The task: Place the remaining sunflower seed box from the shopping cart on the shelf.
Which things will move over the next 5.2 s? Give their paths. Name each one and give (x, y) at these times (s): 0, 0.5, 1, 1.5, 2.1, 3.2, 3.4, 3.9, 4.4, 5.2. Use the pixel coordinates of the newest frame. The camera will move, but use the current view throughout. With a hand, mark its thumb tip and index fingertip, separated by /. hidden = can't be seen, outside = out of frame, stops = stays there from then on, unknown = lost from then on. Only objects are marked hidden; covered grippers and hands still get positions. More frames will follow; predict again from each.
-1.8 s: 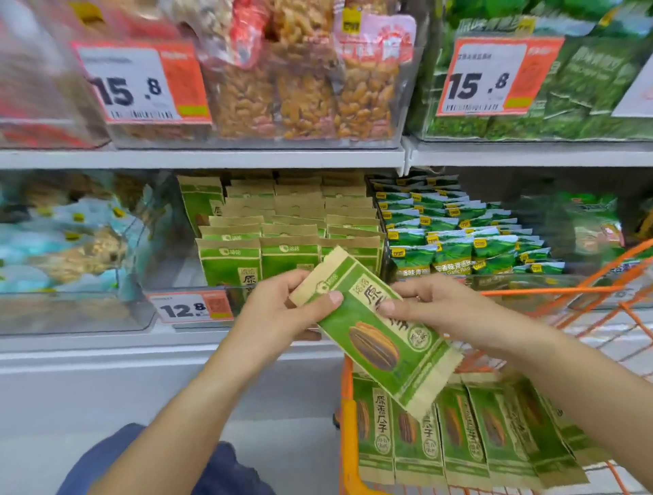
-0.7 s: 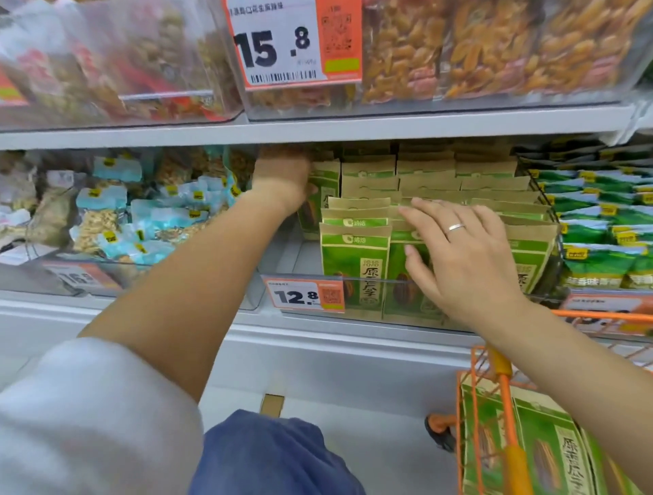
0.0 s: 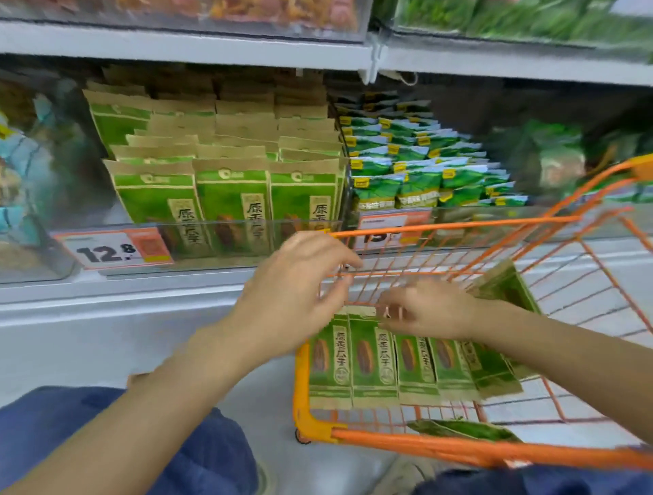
green sunflower seed packet: (464, 431) (461, 411) hidden hidden (81, 133) hidden hidden hidden hidden hidden
green sunflower seed packet: (510, 296) (510, 296) (510, 296) hidden hidden (523, 338) (523, 332) (414, 278) (7, 119) (97, 160)
left hand: (350, 274)/(358, 265) (393, 308)/(397, 302) (339, 228)/(335, 186) outside (116, 139)/(77, 108) (383, 301)/(387, 304) (380, 300)/(385, 303) (376, 234)/(344, 182) (52, 176)/(3, 164) (103, 141)/(84, 116)
right hand: (379, 324)/(385, 316) (428, 396)/(445, 394) (335, 215)/(324, 209) (222, 194)/(242, 156) (230, 196)/(241, 155) (498, 283)/(511, 260) (509, 301)/(512, 259) (418, 266)/(395, 226) (171, 183)/(190, 144) (222, 191)/(228, 160)

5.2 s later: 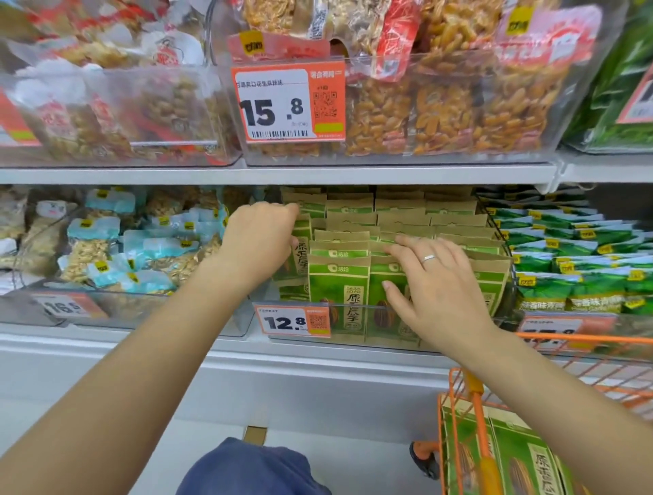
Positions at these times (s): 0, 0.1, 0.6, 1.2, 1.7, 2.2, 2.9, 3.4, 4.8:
green sunflower seed packet: (294, 250) (291, 268) (289, 275) (296, 255) (294, 259) (325, 247) hidden hidden hidden
green sunflower seed packet: outside outside outside outside outside outside outside (597, 282) (291, 276)
left hand: (296, 234)/(287, 216) (301, 244)/(294, 225) (299, 260)/(305, 220) (289, 248)/(298, 207) (295, 242)/(284, 195) (560, 425)/(546, 363) (564, 425)/(547, 385) (439, 278)/(455, 277) (295, 273)/(310, 214)
right hand: (388, 282)/(391, 252) (389, 280)/(392, 251) (392, 282)/(394, 251) (393, 285)/(394, 254) (435, 302)/(420, 264) (594, 470)/(572, 434) outside (541, 269)/(539, 253) (397, 289)/(388, 251)

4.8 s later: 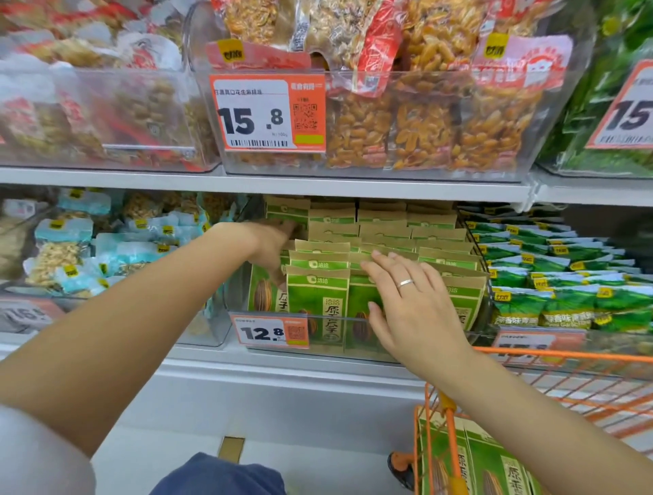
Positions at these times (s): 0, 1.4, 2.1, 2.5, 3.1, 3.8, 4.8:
green sunflower seed packet: (269, 286) (273, 271) (273, 271) (273, 271) (273, 271) hidden hidden
green sunflower seed packet: outside outside outside outside (418, 364) (265, 280) (262, 276)
left hand: (275, 282)/(293, 222) (262, 243)/(241, 206) (524, 456)/(513, 435) (525, 452)/(517, 432) (376, 333)/(376, 321) (253, 267)/(241, 243) (273, 255)/(253, 214)
right hand: (375, 302)/(368, 263) (483, 357)/(460, 329) (568, 491)/(616, 465) (622, 483)/(622, 464) (427, 358)/(426, 276) (377, 304)/(376, 258) (531, 381)/(508, 378)

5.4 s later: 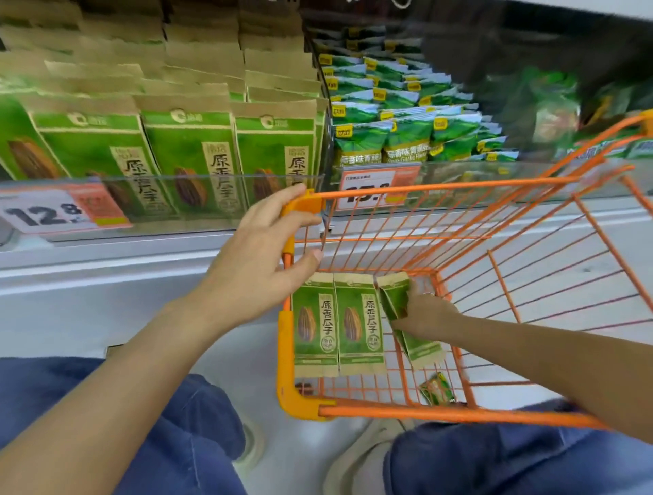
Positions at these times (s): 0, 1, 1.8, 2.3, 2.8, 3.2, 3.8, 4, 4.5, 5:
green sunflower seed packet: (410, 319) (129, 197) (33, 136) (31, 127) outside outside outside hidden hidden hidden
green sunflower seed packet: (359, 325) (359, 325) (359, 325) (359, 325) (361, 321) (363, 324) (252, 226) (8, 166) outside (23, 140)
left hand: (322, 249)/(323, 218) (104, 180)/(93, 155) (36, 163)/outside (45, 155)/outside (321, 238)/(314, 172) (303, 228)/(310, 190) (217, 127)/(236, 135) outside outside (32, 149)/(40, 78)
right hand: (384, 322)/(411, 284) (110, 211)/(130, 161) (179, 158)/(184, 93) (229, 139)/(220, 106) (360, 294)/(367, 293) (361, 307)/(371, 303) (267, 187)/(289, 156) (110, 105)/(136, 61) (184, 152)/(181, 85) (196, 157)/(182, 95)

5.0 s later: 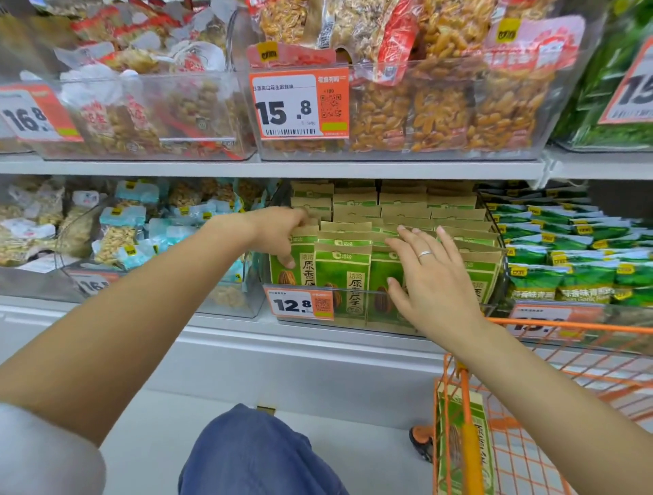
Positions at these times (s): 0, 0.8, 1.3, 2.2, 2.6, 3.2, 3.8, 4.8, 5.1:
green sunflower seed packet: (464, 444) (464, 444) (464, 444) (464, 444) (473, 457) (552, 376) (269, 229) (292, 276) (292, 276)
orange shopping cart: (556, 413) (556, 413) (556, 413) (556, 413) (556, 413) (556, 413) (556, 413) (556, 413) outside
left hand: (296, 265)/(306, 224) (296, 273)/(312, 201) (463, 340)/(454, 309) (497, 367)/(492, 315) (489, 366)/(488, 324) (496, 307)/(488, 267) (261, 225)/(268, 197) (437, 329)/(428, 297) (486, 403)/(500, 374)
right hand: (393, 280)/(393, 241) (392, 281)/(390, 242) (531, 401)/(523, 393) (520, 403)/(527, 399) (449, 420)/(456, 431) (542, 345)/(515, 334) (385, 267)/(389, 227) (434, 306)/(421, 265) outside

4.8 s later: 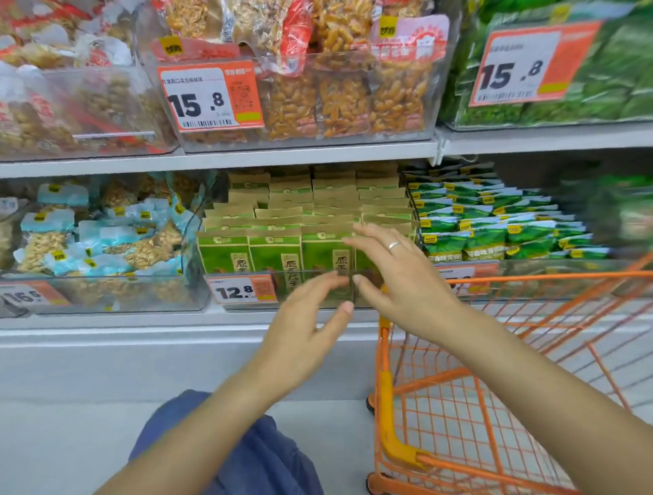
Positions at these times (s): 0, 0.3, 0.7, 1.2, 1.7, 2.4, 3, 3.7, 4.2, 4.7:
orange shopping cart: (520, 383) (630, 393) outside outside outside stops
small green pea snack packet: outside outside outside outside outside (539, 474) (581, 302) (587, 230) (572, 246) (568, 254)
left hand: (353, 293)/(350, 268) (408, 355)/(418, 329) (502, 334)/(494, 312) outside/(624, 304) (517, 483)/outside (537, 460)/(525, 448) (524, 280)/(523, 275) (517, 242)/(512, 239) (525, 245)/(510, 243) (525, 246)/(513, 241)
right hand: (355, 275)/(344, 241) (514, 442)/(493, 416) outside (633, 492)/(624, 494) outside (525, 471)/(541, 487) (569, 303)/(629, 318) (585, 227)/(604, 232) (581, 244)/(576, 237) (596, 252)/(565, 238)

